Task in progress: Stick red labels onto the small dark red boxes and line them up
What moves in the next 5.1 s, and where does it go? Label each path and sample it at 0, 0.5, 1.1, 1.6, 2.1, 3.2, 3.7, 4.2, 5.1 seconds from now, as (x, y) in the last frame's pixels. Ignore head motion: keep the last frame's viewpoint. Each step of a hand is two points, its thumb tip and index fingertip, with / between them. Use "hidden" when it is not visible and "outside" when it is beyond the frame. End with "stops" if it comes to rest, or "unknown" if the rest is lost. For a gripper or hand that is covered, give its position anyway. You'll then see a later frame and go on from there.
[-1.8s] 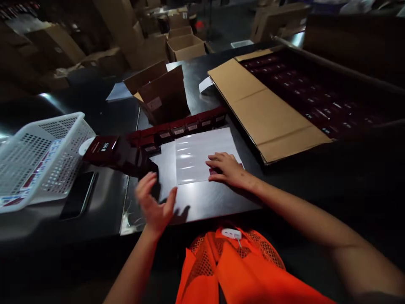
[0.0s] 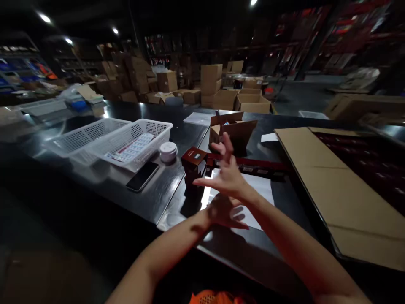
small dark red box: (194, 161) (263, 182) (254, 202) (250, 202) (257, 207) (258, 209) (252, 196) stops
red label: (223, 140) (288, 165) (297, 177) (279, 199) (263, 206) (261, 209) hidden hidden hidden
right hand: (199, 181)/(224, 135) (275, 185)/(284, 166) (281, 193)/(295, 182) (292, 198)/(296, 199) (274, 202)/(275, 204) (268, 202)/(272, 203) (276, 227)/(275, 219) (277, 226)/(273, 222) (277, 228)/(274, 224)

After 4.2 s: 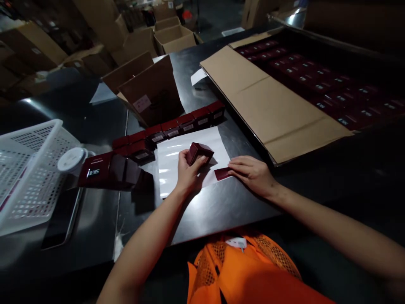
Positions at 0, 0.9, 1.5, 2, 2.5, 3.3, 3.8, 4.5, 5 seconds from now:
small dark red box: (199, 155) (200, 155) (200, 155) (208, 156) (208, 167) (215, 170) (215, 170) (205, 165) (222, 156)
red label: (223, 173) (223, 175) (227, 184) (239, 95) (231, 143) (213, 167) (214, 169) (205, 161) hidden
left hand: (206, 156)/(192, 153) (206, 157)/(193, 153) (207, 157)/(193, 152) (209, 169)/(197, 148) (215, 172)/(204, 158) (212, 174)/(208, 162) (211, 173)/(208, 162) (217, 174)/(202, 159) (226, 188)/(215, 167)
right hand: (229, 170)/(226, 168) (229, 171)/(227, 169) (246, 174)/(242, 174) (212, 166)/(232, 117) (235, 154)/(240, 143) (218, 159)/(220, 160) (217, 160)/(220, 160) (217, 171)/(216, 141) (219, 163)/(211, 145)

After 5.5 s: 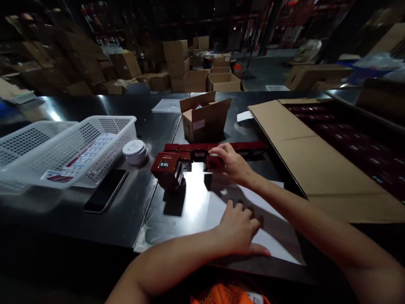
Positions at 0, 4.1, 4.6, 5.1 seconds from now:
small dark red box: (215, 160) (200, 159) stops

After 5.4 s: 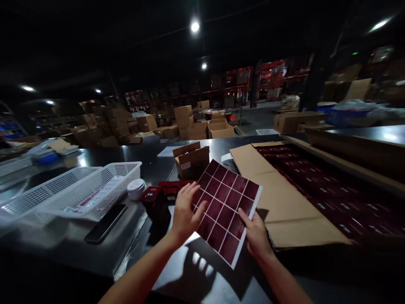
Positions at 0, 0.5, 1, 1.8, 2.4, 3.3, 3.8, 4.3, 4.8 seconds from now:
sheet of red labels: (223, 211) (210, 227) (207, 241) (220, 226) (226, 249) (230, 250) stops
left hand: (203, 200)/(201, 187) (191, 196)/(190, 206) (192, 203)/(193, 209) (162, 203)/(176, 213) (203, 214)/(195, 209) (204, 216)/(202, 206) (204, 216)/(203, 207) (207, 219)/(208, 220) (203, 210)/(207, 215)
right hand: (238, 204)/(238, 200) (226, 214)/(231, 208) (229, 217)/(236, 207) (253, 200)/(265, 192) (225, 220)/(222, 214) (207, 222)/(208, 211) (208, 222)/(209, 208) (209, 220)/(206, 213) (209, 222)/(202, 213)

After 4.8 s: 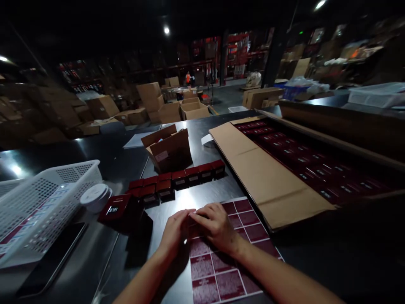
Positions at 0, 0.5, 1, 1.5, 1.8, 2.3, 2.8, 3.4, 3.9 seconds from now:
red label: (196, 226) (195, 228) (196, 230) (198, 232) (199, 232) (201, 234) stops
left hand: (191, 210)/(195, 211) (192, 211)/(187, 221) (193, 211)/(189, 218) (195, 215)/(191, 220) (195, 216)/(191, 222) (194, 214)/(190, 221) (192, 210)/(190, 216) (190, 219)/(188, 210) (194, 222)/(190, 220)
right hand: (199, 221)/(190, 213) (197, 223)/(190, 218) (195, 224)/(195, 224) (197, 225)/(192, 221) (197, 224)/(194, 220) (196, 226)/(197, 225) (201, 228)/(199, 229) (202, 227)/(197, 219) (202, 227)/(196, 219)

